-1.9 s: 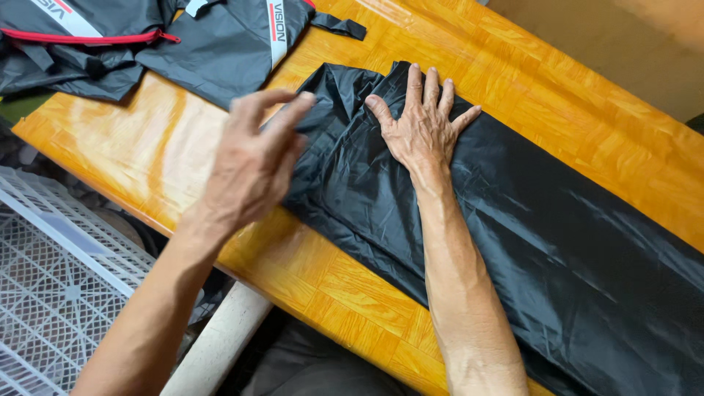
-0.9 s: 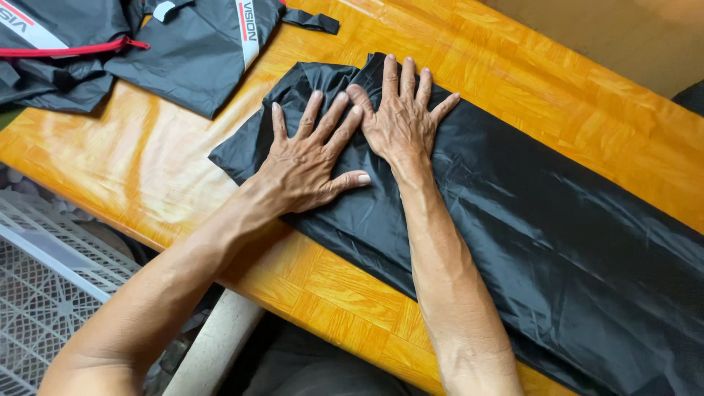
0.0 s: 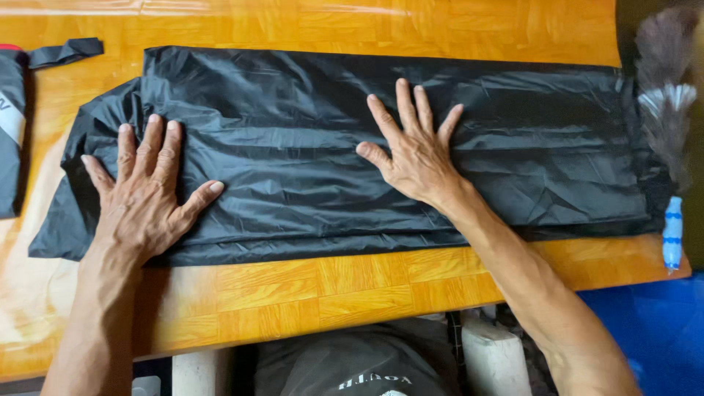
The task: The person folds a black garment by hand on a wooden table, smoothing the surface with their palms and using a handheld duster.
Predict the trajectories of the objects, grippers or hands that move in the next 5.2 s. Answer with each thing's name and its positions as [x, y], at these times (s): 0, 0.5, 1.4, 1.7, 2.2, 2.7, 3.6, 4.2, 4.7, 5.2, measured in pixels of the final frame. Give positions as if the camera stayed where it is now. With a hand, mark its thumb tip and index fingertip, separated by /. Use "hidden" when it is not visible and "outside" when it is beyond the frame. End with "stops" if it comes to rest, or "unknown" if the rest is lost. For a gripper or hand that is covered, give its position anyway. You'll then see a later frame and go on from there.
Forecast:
black garment: [357, 156] [379, 165] [376, 161] [376, 159] [383, 158] [386, 158] [384, 161] [380, 160] [376, 163] [361, 164]
left hand: [217, 183]/[175, 122] [366, 158]/[367, 105] [374, 188]/[372, 122] [381, 213]/[374, 122] [399, 238]/[392, 153] [390, 254]/[387, 174] [360, 137]/[351, 98] [278, 98]/[193, 63] [350, 142]/[337, 95] [375, 182]/[343, 106]
right hand: [359, 146]/[370, 96] [359, 150]/[370, 101] [386, 175]/[408, 119] [385, 183]/[407, 124] [379, 214]/[398, 146] [380, 234]/[388, 165] [359, 148]/[355, 109] [343, 149]/[342, 109] [348, 150]/[340, 108] [327, 103]/[338, 63]

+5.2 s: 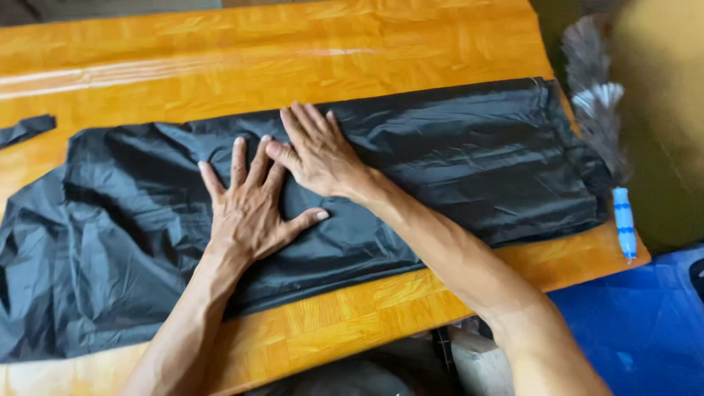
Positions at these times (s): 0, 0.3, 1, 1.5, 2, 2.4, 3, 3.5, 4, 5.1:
black garment: [313, 198] [305, 202] [299, 199] [298, 203] [302, 202] [310, 200] [298, 203] [318, 197] stops
left hand: [327, 215]/[289, 146] [324, 213]/[288, 144] [325, 214]/[278, 143] [325, 217]/[281, 144] [327, 216]/[280, 145] [328, 213]/[278, 145] [326, 213]/[275, 141] [322, 213]/[266, 141] [305, 132]/[269, 109] [208, 127]/[93, 114]
right hand: [272, 145]/[281, 106] [318, 142]/[335, 101] [478, 87]/[513, 70] [273, 167]/[293, 113] [451, 102]/[490, 79] [375, 233]/[393, 169] [406, 165]/[428, 115] [272, 145]/[278, 109] [283, 152]/[285, 113] [267, 153]/[283, 111]

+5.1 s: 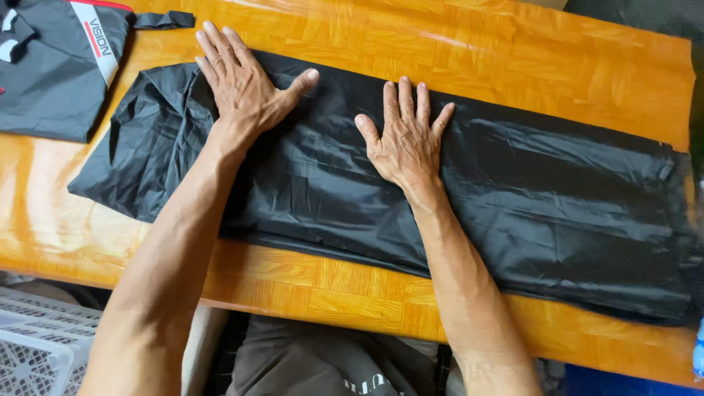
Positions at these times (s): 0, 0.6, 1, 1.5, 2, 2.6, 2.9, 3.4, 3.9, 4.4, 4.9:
black garment: [394, 176] [395, 174] [398, 178] [397, 178] [397, 179] [399, 180] [393, 179] [391, 170] [388, 173] [369, 172] [369, 175]
left hand: [320, 74]/[230, 29] [318, 191]/[266, 138] [254, 185]/[199, 149] [194, 131]/[158, 113] [192, 159]/[168, 120] [311, 92]/[271, 50] [306, 101]/[238, 53] [307, 98]/[243, 41] [329, 231]/[320, 168] [325, 238]/[308, 175] [329, 239]/[285, 160]
right hand: [360, 117]/[390, 85] [361, 119]/[391, 85] [363, 119]/[390, 87] [361, 124]/[387, 89] [359, 122]/[389, 88] [347, 134]/[380, 87] [346, 135]/[379, 87] [346, 127]/[380, 83] [345, 133]/[380, 85] [298, 212]/[318, 149] [402, 235]/[435, 177]

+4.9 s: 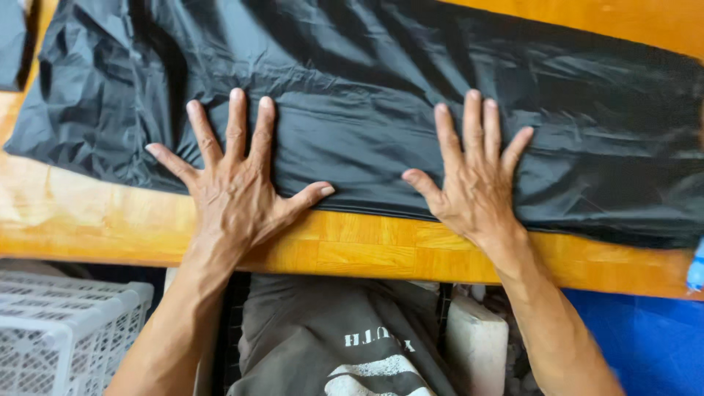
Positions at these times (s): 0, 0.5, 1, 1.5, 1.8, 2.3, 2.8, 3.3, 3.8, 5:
black garment: [368, 110] [374, 107] [347, 99] [362, 104] [378, 105] [384, 109] [388, 113] [388, 114] [387, 112] [378, 112]
left hand: [330, 187]/[268, 98] [331, 193]/[263, 102] [333, 189]/[267, 101] [327, 190]/[261, 105] [287, 165]/[219, 108] [117, 163]/[113, 146] [116, 162]/[110, 140] [114, 160]/[108, 135] [122, 162]/[113, 147] [263, 138]/[180, 66]
right hand: [408, 176]/[443, 107] [575, 183]/[628, 148] [599, 178]/[658, 156] [340, 155]/[366, 93] [332, 168]/[366, 95] [332, 169]/[364, 97] [332, 169]/[364, 97] [332, 168]/[364, 96] [333, 168]/[365, 97] [322, 196]/[368, 97]

